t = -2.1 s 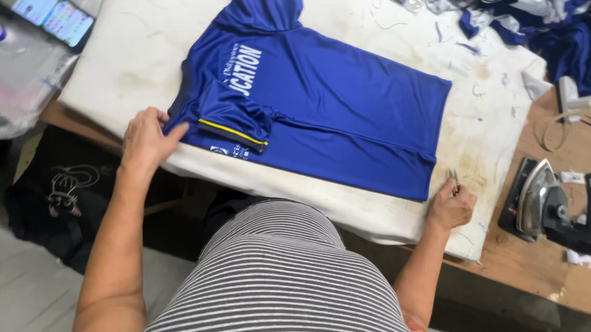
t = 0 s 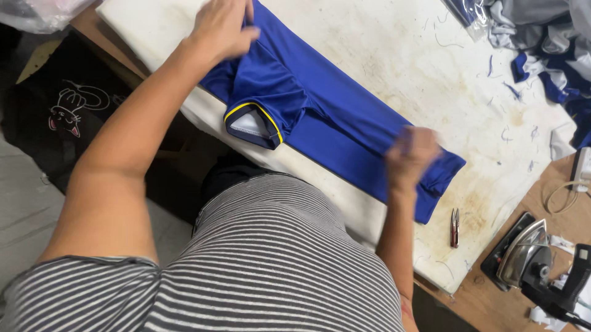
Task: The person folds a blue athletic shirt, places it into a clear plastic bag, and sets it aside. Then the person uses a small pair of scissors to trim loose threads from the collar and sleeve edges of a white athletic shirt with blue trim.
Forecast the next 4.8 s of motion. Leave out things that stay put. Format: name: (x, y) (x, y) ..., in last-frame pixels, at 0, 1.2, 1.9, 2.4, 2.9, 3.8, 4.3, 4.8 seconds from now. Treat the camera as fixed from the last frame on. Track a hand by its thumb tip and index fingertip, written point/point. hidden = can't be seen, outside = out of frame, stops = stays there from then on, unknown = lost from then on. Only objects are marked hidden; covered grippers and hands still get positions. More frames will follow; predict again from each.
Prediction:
blue athletic shirt: (328, 120) (346, 128) (312, 121) (307, 117) (308, 112) (283, 103) (302, 109) (295, 102)
left hand: (262, 31)/(251, 15) (263, 58)/(274, 23) (290, 120)/(297, 108) (327, 170)/(341, 134) (328, 176)/(344, 149) (315, 157)/(320, 125) (348, 188)/(354, 174) (357, 176)/(362, 172)
right hand: (403, 134)/(404, 133) (307, 70)/(316, 60) (424, 201)/(427, 199) (348, 146)/(364, 122) (429, 179)/(438, 194) (374, 103)/(384, 104) (387, 101)/(395, 106) (400, 115)/(393, 108)

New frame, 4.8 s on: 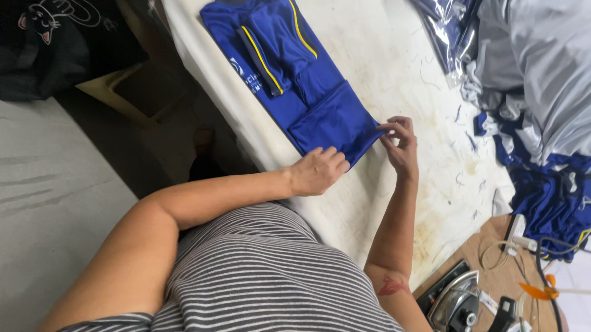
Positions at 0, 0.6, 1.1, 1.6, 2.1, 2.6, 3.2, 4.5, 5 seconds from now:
blue athletic shirt: (295, 88) (270, 42) (336, 2) (323, 51) (328, 34) (329, 54) (329, 54) (330, 58) (348, 146)
left hand: (330, 173)/(336, 169) (232, 32)/(217, 18) (269, 10)/(288, 6) (273, 58)/(269, 48) (310, 87)/(317, 57) unknown
right hand: (381, 136)/(376, 126) outside (365, 82)/(378, 65) (327, 105)/(339, 106) (319, 56)/(333, 36) (362, 106)/(366, 99) (363, 152)/(371, 151) (349, 78)/(353, 104) (359, 168)/(371, 179)

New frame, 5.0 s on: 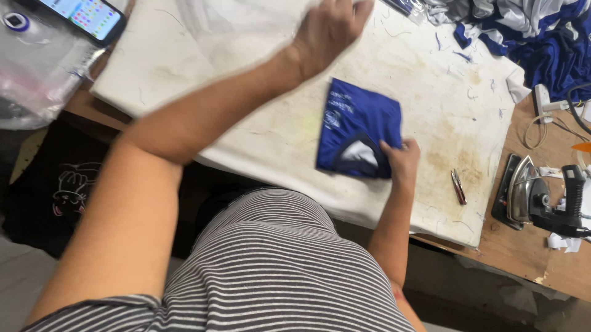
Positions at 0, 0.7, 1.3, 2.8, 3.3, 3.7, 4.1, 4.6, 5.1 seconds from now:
blue athletic shirt: (360, 129) (384, 163) (370, 169) (347, 109) (322, 95) (311, 105) (310, 91) (236, 20) (242, 38)
clear plastic bag: (245, 28) (278, 76) (287, 94) (295, 78) (279, 65) (273, 45) (269, 43) (243, 32) (248, 50)
left hand: (353, 26)/(355, 17) (263, 118)/(270, 99) (255, 106)/(257, 104) (279, 129)/(284, 121) (275, 121)/(275, 99) (275, 123)/(257, 84) (277, 128)/(260, 82) (262, 119)/(234, 68) (259, 133)/(266, 106)
right hand: (379, 138)/(394, 140) (323, 114)/(317, 91) (351, 150)/(349, 141) (311, 150)/(303, 126) (298, 121)/(292, 102) (339, 86)/(350, 72) (319, 137)/(308, 117) (246, 71)/(232, 45) (265, 95)/(248, 77)

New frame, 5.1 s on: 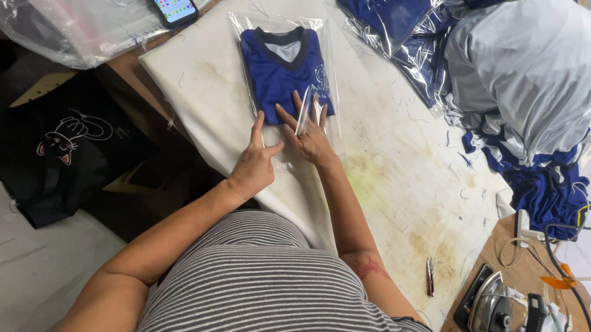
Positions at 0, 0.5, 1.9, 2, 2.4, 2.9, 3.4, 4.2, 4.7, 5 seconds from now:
blue athletic shirt: (286, 74) (329, 139) (329, 139) (329, 139) (329, 139) (329, 139) (333, 131) (331, 123) stops
clear plastic bag: (288, 85) (287, 85) (318, 161) (317, 161) (318, 161) (320, 155) (323, 147) (330, 127) stops
thin adhesive backing strip: hidden hidden hidden (295, 198) (359, 323) hidden hidden hidden hidden hidden
left hand: (268, 157)/(284, 136) (254, 169)/(271, 150) (307, 169)/(326, 156) (306, 169)/(325, 157) (300, 161)/(323, 154) (270, 162)/(272, 164) (268, 152)/(275, 154) (295, 108)/(283, 111) (345, 124)/(353, 104) (342, 122)/(349, 100)
right hand: (286, 127)/(278, 107) (285, 150)/(281, 121) (297, 203)/(298, 199) (298, 205)/(298, 199) outside (357, 218)/(361, 198) (340, 200)/(340, 190) (358, 160)/(352, 174) (343, 123)/(356, 105) (342, 125)/(354, 107)

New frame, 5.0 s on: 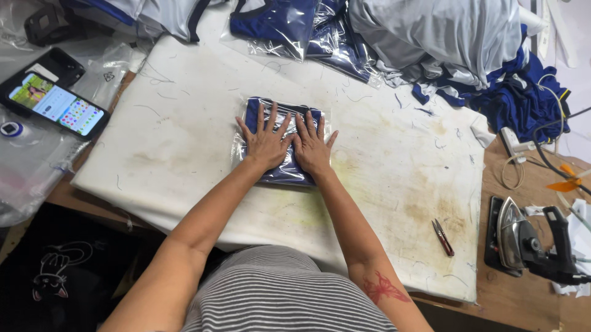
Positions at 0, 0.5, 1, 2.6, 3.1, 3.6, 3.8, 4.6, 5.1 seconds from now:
blue athletic shirt: (283, 140) (290, 141) outside hidden hidden hidden hidden hidden hidden
small thread scissors: (443, 238) (443, 238) (443, 238) (398, 169) (406, 179) (414, 189) (361, 224) (364, 177) (368, 217)
clear plastic bag: (283, 144) (292, 145) outside hidden hidden hidden hidden hidden hidden
white shirt with blue trim: (162, 17) (162, 17) (162, 17) hidden (322, 197) (286, 201) (279, 202) (286, 186) (274, 175)
left hand: (291, 133)/(287, 109) (276, 132)/(277, 125) outside unknown
right hand: (294, 134)/(297, 112) (352, 153)/(360, 146) (351, 155)/(359, 149) (383, 169)/(395, 157) (346, 225)/(345, 209) (404, 184)/(412, 184) (348, 222)/(358, 221) (361, 179)/(361, 175) (350, 207)/(355, 203)

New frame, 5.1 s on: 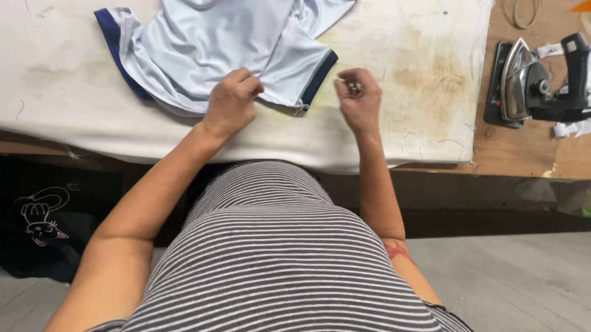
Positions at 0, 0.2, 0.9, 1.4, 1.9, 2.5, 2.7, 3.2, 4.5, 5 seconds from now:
small thread scissors: (355, 89) (333, 101) (313, 104) (297, 109) (300, 108) (302, 108) (317, 122) (298, 102) (336, 102) (317, 109)
white shirt with blue trim: (222, 51) (218, 56) (217, 61) (217, 63) (219, 65) (218, 67) (217, 68) (214, 65) (227, 67) (215, 68)
left hand: (253, 94)/(260, 93) (284, 115)/(289, 93) (285, 92)/(281, 96) (289, 95)/(285, 99) (293, 98)/(287, 100) (293, 98)/(286, 103) (288, 97)/(282, 97) (280, 90)/(278, 91) (299, 118)/(300, 102) (291, 103)/(300, 97)
right hand: (334, 84)/(339, 79) (319, 104)/(323, 86) (309, 108)/(316, 98) (296, 116)/(304, 116) (300, 115)/(307, 115) (300, 115)/(307, 117) (311, 123)/(320, 119) (296, 106)/(302, 99) (323, 111)/(323, 109) (320, 110)/(321, 116)

